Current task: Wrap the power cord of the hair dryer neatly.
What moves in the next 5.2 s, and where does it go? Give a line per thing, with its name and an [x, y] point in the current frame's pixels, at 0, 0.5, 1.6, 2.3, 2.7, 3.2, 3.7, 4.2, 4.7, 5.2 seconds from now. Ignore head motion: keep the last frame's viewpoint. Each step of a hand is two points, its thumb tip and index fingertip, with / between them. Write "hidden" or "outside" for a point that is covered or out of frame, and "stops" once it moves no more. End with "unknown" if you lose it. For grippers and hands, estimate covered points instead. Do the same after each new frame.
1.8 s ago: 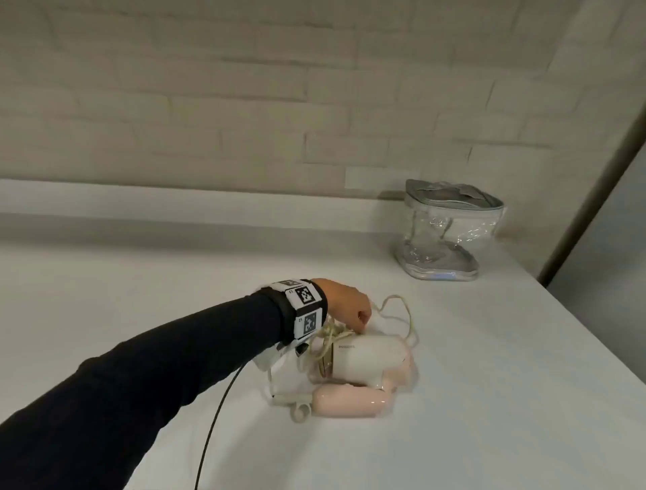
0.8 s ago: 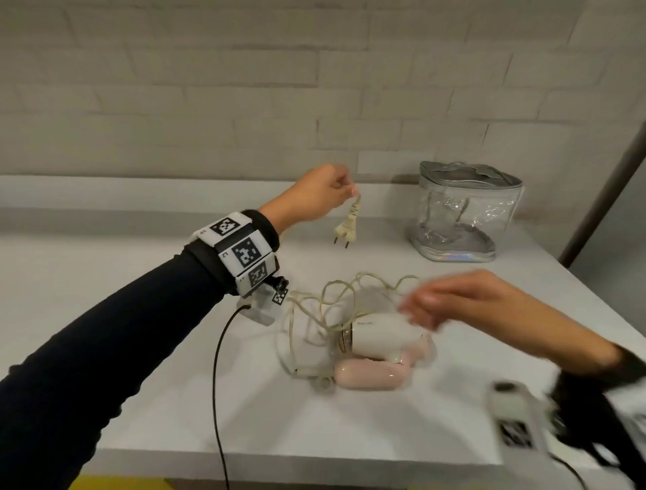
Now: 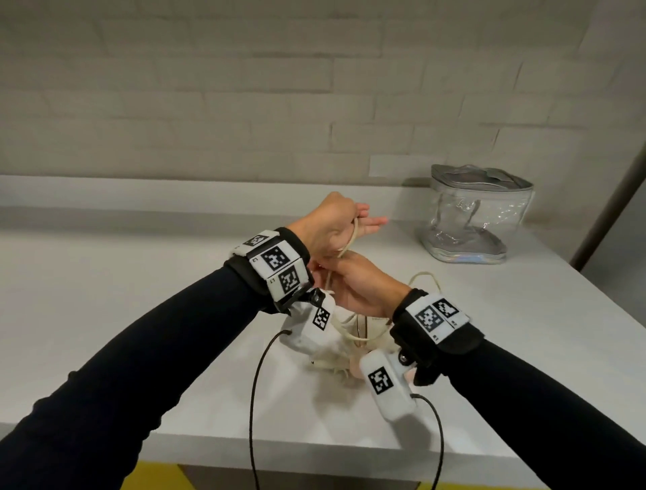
cream power cord with plug: [341, 283] [364, 275] [431, 300] [398, 239] [380, 250] [381, 270] [359, 236] [368, 284] [382, 256] [375, 244]
left hand: [353, 215]/[369, 209] [371, 194]/[348, 223] [409, 215]/[414, 236] [339, 205]/[305, 231] [334, 193]/[329, 215] [403, 222]/[380, 271] [350, 199]/[330, 223] [299, 199]/[298, 218] [374, 206]/[366, 229] [347, 211]/[345, 231]
right hand: [314, 260]/[307, 266] [365, 203]/[376, 227] [397, 248]/[405, 259] [462, 260]/[474, 278] [420, 252]/[425, 258] [383, 216]/[426, 227] [377, 256]/[376, 259] [490, 240]/[487, 252] [392, 224]/[414, 243] [481, 245]/[471, 253]

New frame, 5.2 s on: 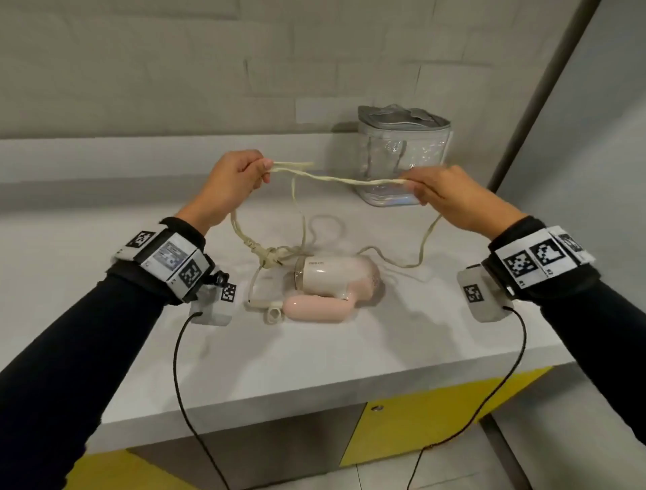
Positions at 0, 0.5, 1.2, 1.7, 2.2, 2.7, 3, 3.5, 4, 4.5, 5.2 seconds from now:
pink and white hair dryer: [333, 286] [337, 285] [386, 256] stops
cream power cord with plug: [303, 192] [283, 231] [318, 213] [315, 221] [320, 253] [340, 219] [345, 217] [348, 210] [350, 243] [364, 222] [328, 209]
left hand: [269, 158]/[269, 180] [273, 150]/[278, 171] [340, 177]/[336, 196] [337, 176]/[347, 197] [343, 177]/[366, 164] [348, 159]/[354, 202] [352, 156]/[337, 206] [363, 135]/[395, 141] [385, 161]/[396, 199] [369, 131]/[368, 203] [357, 134]/[366, 140]
right hand: [405, 182]/[397, 191] [335, 288]/[331, 256] [404, 257]/[374, 224] [347, 176]/[340, 193] [311, 226]/[307, 233] [338, 184]/[352, 171] [343, 179]/[359, 201] [377, 208]/[364, 202] [372, 200]/[380, 202] [349, 181]/[376, 173] [338, 250]/[347, 231]

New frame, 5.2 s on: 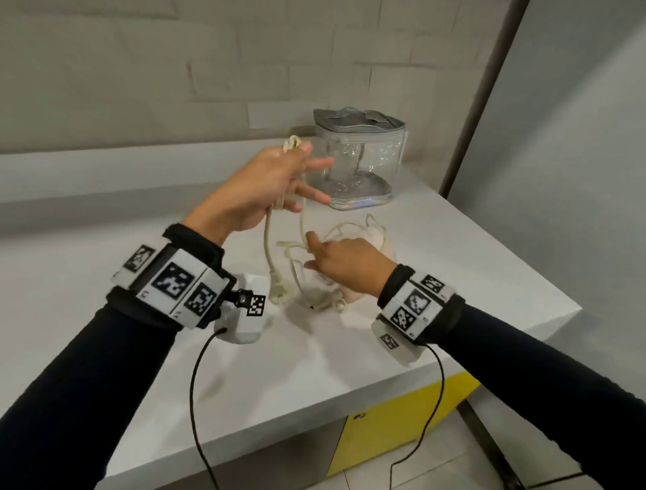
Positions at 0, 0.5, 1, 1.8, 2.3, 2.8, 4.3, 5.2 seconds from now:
cream power cord with plug: [291, 220] [311, 233] [309, 226] [314, 222] [347, 204] [331, 190] [321, 213] [327, 210]
left hand: [313, 141]/[323, 147] [322, 149]/[353, 199] [339, 167]/[314, 218] [349, 182]/[342, 221] [352, 125]/[342, 197] [340, 143]/[375, 159] [326, 175]/[343, 223] [346, 200]/[356, 223]
right hand: [305, 261]/[312, 240] [318, 196]/[331, 202] [304, 176]/[323, 177] [340, 224]/[325, 222] [331, 161]/[346, 191] [355, 159]/[344, 188] [324, 183]/[316, 181] [335, 222]/[344, 229]

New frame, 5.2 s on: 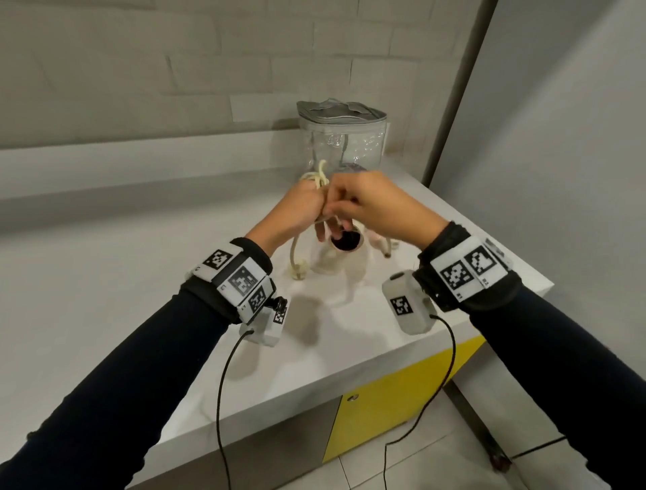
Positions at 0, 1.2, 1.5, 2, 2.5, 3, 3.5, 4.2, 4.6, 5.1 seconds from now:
pink and white hair dryer: [355, 238] [332, 213] stops
cream power cord with plug: [315, 197] [287, 258] [280, 263] [292, 261] [284, 262] [283, 260] [292, 256] [270, 250] [290, 241] [284, 246]
left hand: [333, 187]/[343, 209] [309, 217]/[289, 239] [295, 228]/[276, 245] [305, 227]/[292, 250] [292, 216]/[273, 243] [292, 222]/[280, 245] [315, 240]/[301, 248] [277, 225]/[267, 240] [303, 216]/[283, 221] [290, 215]/[279, 233]
right hand: [324, 209]/[332, 214] [296, 239]/[306, 227] [344, 316]/[334, 299] [312, 219]/[309, 198] [292, 256]/[295, 247] [286, 254]/[293, 227] [291, 266]/[272, 244] [319, 233]/[326, 229] [305, 211]/[315, 205] [308, 213]/[300, 225]

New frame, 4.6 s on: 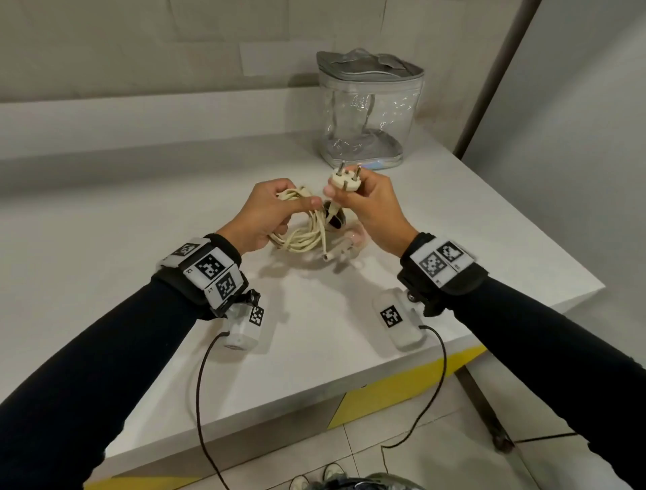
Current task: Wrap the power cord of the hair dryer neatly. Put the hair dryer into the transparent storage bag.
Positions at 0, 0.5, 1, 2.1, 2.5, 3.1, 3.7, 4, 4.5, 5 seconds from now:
pink and white hair dryer: [349, 220] [349, 220] [349, 220] [349, 220] [349, 220] [349, 220] [349, 220] [366, 223] [374, 234] [375, 239]
cream power cord with plug: [301, 224] [294, 229] [297, 240] [315, 244] [308, 238] [287, 227] [273, 241] [282, 238] [282, 245] [280, 262]
left hand: [317, 195]/[293, 201] [302, 193]/[289, 213] [282, 219]/[290, 231] [333, 206]/[313, 234] [317, 203]/[318, 226] [281, 190]/[270, 211] [324, 282]/[307, 226] [316, 280]/[306, 223] [324, 292]/[311, 227] unknown
right hand: [319, 191]/[332, 183] [323, 191]/[313, 205] [310, 222]/[297, 201] [309, 248]/[294, 233] [318, 210]/[299, 221] [305, 202]/[317, 208] [311, 224]/[312, 214] [340, 227]/[345, 199] [352, 235]/[350, 208] unknown

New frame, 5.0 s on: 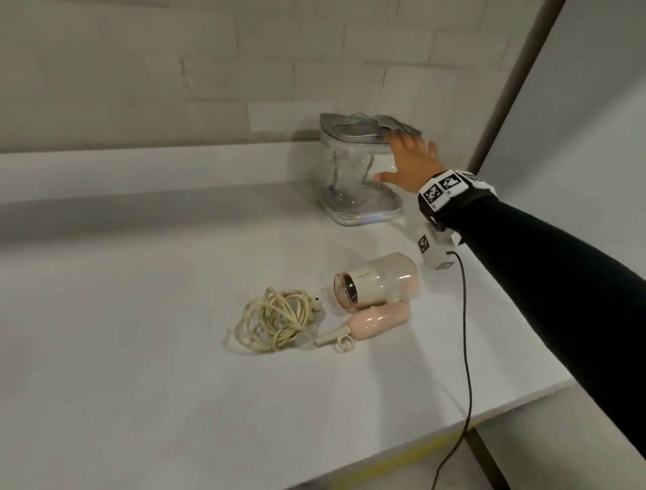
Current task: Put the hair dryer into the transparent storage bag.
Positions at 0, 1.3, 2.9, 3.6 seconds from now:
cream power cord with plug: [277, 319] [277, 319] [277, 319] [291, 333]
transparent storage bag with gray lid: [365, 170] hidden hidden [300, 222]

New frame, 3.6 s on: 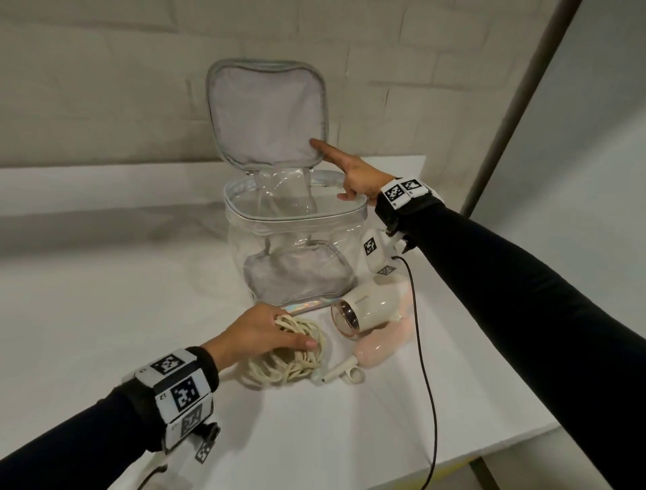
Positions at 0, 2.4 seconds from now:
pink and white hair dryer: [376, 319] [322, 205]
cream power cord with plug: [285, 354] [268, 236]
left hand: [319, 348]/[297, 341] [284, 239]/[290, 227]
right hand: [355, 195]/[314, 143] [361, 202]/[321, 158]

